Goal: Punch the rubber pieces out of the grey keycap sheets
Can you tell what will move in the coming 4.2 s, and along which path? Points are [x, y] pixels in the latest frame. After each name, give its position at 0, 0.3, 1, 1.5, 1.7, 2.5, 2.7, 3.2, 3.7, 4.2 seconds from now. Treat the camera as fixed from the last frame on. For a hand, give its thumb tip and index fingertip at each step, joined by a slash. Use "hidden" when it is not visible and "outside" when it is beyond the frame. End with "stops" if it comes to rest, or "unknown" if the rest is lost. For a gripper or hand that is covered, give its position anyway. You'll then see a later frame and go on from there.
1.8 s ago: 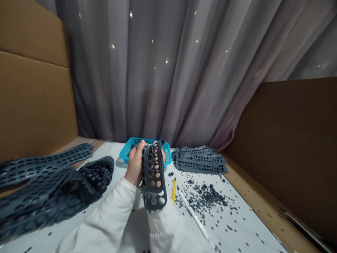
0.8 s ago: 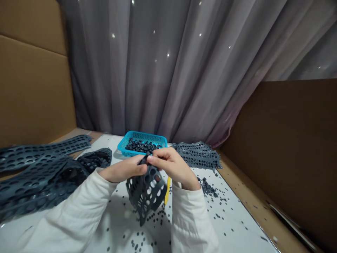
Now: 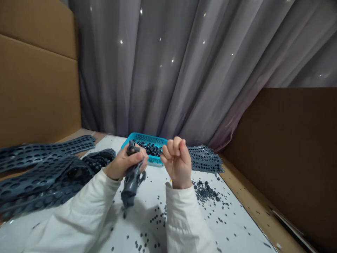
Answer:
grey perforated rubber sheet: [133, 176] [146, 186] [136, 170] [162, 156] [162, 162] [155, 192] [155, 198] [156, 192] [154, 192] [153, 200]
left hand: [144, 150]/[134, 166] [154, 168]/[149, 173] [147, 154]/[145, 154] [159, 165]/[160, 141] [156, 150]/[156, 154] [161, 160]/[162, 147] [163, 161]/[165, 149] [163, 161]/[164, 155] [164, 182]/[163, 176] [163, 175]/[151, 184]
right hand: [182, 137]/[178, 151] [166, 146]/[168, 152] [160, 141]/[158, 148] [170, 152]/[171, 151] [174, 154]/[175, 153] [159, 178]/[163, 171] [157, 184]/[163, 181] [164, 169]/[171, 180] [162, 174]/[168, 184] [162, 168]/[166, 177]

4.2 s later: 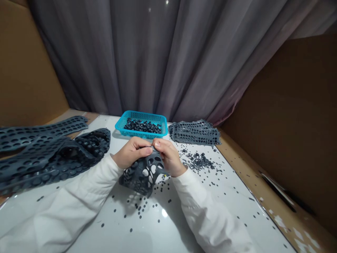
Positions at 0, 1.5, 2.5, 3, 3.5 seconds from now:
grey perforated rubber sheet: [144, 174] [164, 161] [152, 173] [142, 171] [150, 163]
left hand: [155, 149]/[143, 159] [161, 165]/[161, 162] [159, 153]/[147, 159] [142, 145]/[141, 154] [151, 155]/[142, 160]
right hand: [154, 143]/[160, 152] [184, 134]/[191, 141] [154, 144]/[159, 158] [165, 132]/[169, 147] [165, 140]/[163, 145]

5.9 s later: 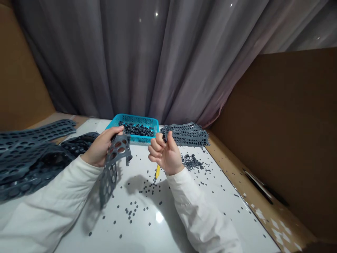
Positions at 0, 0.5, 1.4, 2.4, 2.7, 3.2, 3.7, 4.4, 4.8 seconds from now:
grey perforated rubber sheet: [114, 165] [121, 161] [135, 183] [121, 218] [118, 234] [117, 235] [111, 216] [115, 221] [115, 223]
left hand: [125, 127]/[117, 138] [128, 130]/[126, 137] [137, 170]/[134, 177] [129, 193]/[123, 208] [132, 197]/[126, 213] [134, 200]/[124, 212] [120, 188]/[117, 199] [125, 186]/[121, 197] [127, 189]/[122, 199]

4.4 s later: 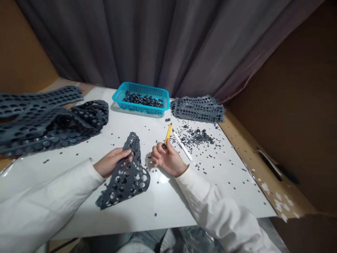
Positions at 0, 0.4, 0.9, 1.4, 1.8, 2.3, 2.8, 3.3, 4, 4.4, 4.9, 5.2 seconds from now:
grey perforated rubber sheet: [126, 177] [127, 179] [130, 176] [128, 178] [127, 181] [125, 183] [125, 182] [125, 183] [120, 183] [125, 176] [125, 176] [128, 175]
left hand: [134, 150]/[131, 159] [136, 153]/[132, 161] [138, 155]/[138, 152] [139, 158]/[141, 154] [137, 153]/[136, 162] [137, 153]/[134, 163] [136, 153]/[132, 162] [139, 154]/[138, 163] [128, 154]/[125, 161] [131, 145]/[127, 150] [131, 148]/[128, 155] [133, 148]/[130, 155]
right hand: [167, 137]/[164, 154] [162, 102]/[162, 107] [152, 106]/[152, 103] [138, 156]/[145, 154] [135, 161]/[144, 158] [138, 155]/[143, 162] [140, 151]/[145, 159] [135, 160]/[145, 163] [147, 149]/[148, 157] [154, 134]/[155, 145] [155, 134]/[153, 147] [160, 101]/[162, 111]

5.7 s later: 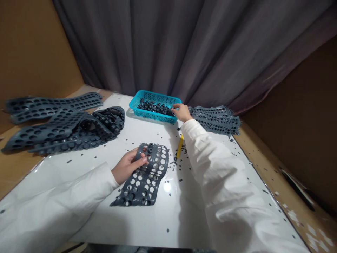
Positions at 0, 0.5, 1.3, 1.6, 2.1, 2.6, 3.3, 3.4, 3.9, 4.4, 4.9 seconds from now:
grey perforated rubber sheet: [145, 177] [140, 185] [141, 188] [140, 189] [143, 187] [143, 184] [141, 185] [140, 187] [143, 183] [142, 178] [141, 178]
left hand: [147, 157]/[144, 162] [149, 165]/[149, 168] [150, 164]/[150, 171] [149, 163]/[148, 169] [150, 164]/[149, 172] [150, 160]/[149, 164] [150, 160]/[150, 163] [151, 161]/[150, 165] [149, 158]/[141, 168] [146, 163]/[148, 167] [148, 152]/[147, 156]
right hand: [172, 108]/[173, 107] [151, 165]/[153, 161] [150, 167]/[155, 169] [151, 165]/[154, 172] [168, 137]/[168, 143] [172, 142]/[166, 145] [150, 158]/[154, 154] [149, 166]/[154, 161] [157, 151]/[160, 154] [165, 129]/[168, 134] [171, 125]/[163, 132]

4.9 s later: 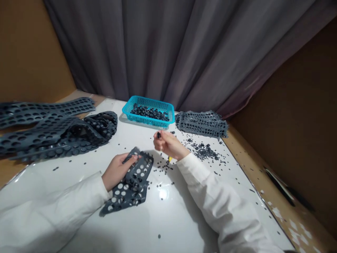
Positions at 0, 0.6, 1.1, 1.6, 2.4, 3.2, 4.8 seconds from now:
grey perforated rubber sheet: [132, 183] [127, 185] [129, 191] [113, 186] [130, 191] [190, 121] [212, 127]
grey rubber sheet with round keycaps: [93, 129] [93, 129] [93, 129] [93, 129] [93, 129] [93, 129] [46, 79]
left hand: [139, 156]/[139, 160] [138, 158]/[140, 157] [140, 163]/[135, 174] [122, 156]/[113, 168] [132, 157]/[134, 160] [131, 145]/[130, 137] [25, 50]/[21, 62]
right hand: [161, 129]/[154, 136] [139, 158]/[145, 158] [142, 164]/[145, 173] [172, 146]/[171, 157] [163, 111]/[162, 113] [217, 100]/[216, 107] [167, 176]/[164, 160]

